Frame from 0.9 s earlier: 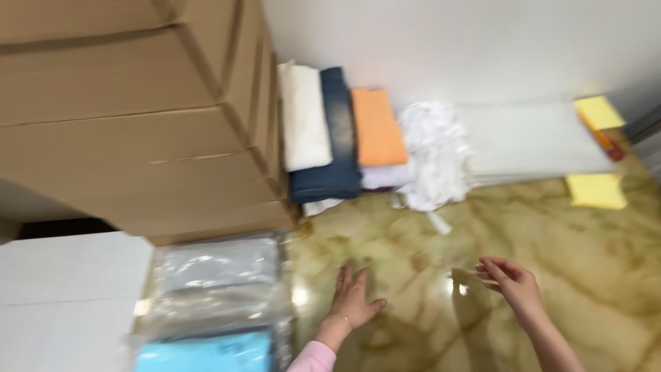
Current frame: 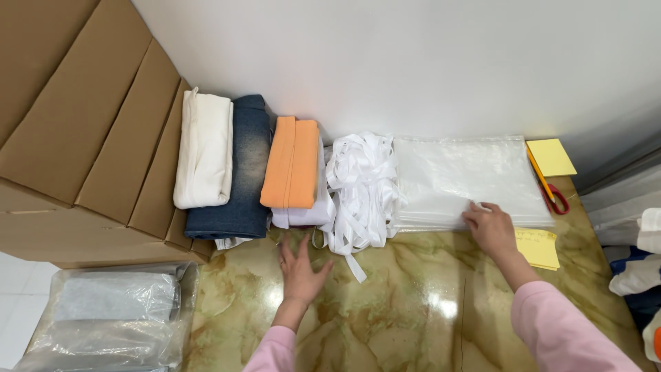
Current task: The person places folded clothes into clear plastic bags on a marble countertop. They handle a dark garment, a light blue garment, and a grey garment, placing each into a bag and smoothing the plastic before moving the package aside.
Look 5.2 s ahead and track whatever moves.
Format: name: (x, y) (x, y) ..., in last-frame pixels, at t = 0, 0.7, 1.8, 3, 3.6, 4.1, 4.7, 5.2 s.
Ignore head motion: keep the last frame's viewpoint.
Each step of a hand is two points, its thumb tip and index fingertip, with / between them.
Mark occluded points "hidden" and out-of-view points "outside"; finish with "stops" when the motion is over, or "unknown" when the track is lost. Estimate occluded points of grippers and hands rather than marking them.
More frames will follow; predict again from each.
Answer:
clear plastic zip bag: (467, 181) (496, 191) outside outside outside outside (459, 328) (444, 342)
clear plastic zip bag: hidden hidden (458, 238) (464, 184) stops
left hand: (332, 262)/(308, 233) (347, 278)/(345, 270) (301, 361)/(301, 368) outside outside (412, 252)/(424, 254) (369, 214)/(346, 193) outside
right hand: (468, 220)/(463, 215) (520, 199)/(514, 189) (471, 295)/(464, 289) (392, 335)/(392, 325) outside outside outside outside

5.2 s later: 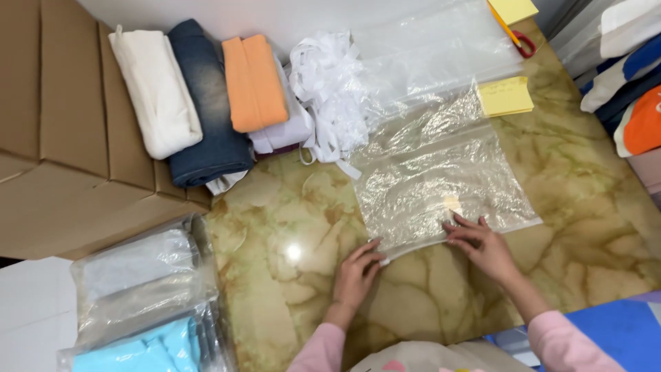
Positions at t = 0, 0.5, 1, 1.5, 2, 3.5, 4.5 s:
clear plastic zip bag: (439, 176) (435, 191) (424, 188) (404, 182) (404, 182) (430, 196) (432, 197)
folded cream-white garment: (155, 91) (155, 91) (155, 91) (155, 91) (155, 91) (537, 277) (519, 332)
left hand: (379, 262)/(384, 257) (376, 252)/(378, 252) (352, 253)/(362, 250) (349, 273)/(355, 257) (281, 296)/(283, 285) (418, 249)/(413, 237) (417, 259)/(418, 257)
right hand: (450, 242)/(445, 240) (379, 254)/(384, 251) (513, 230)/(511, 219) (419, 186)/(417, 164) (187, 108)/(198, 115) (560, 264)/(541, 257) (567, 327)/(499, 289)

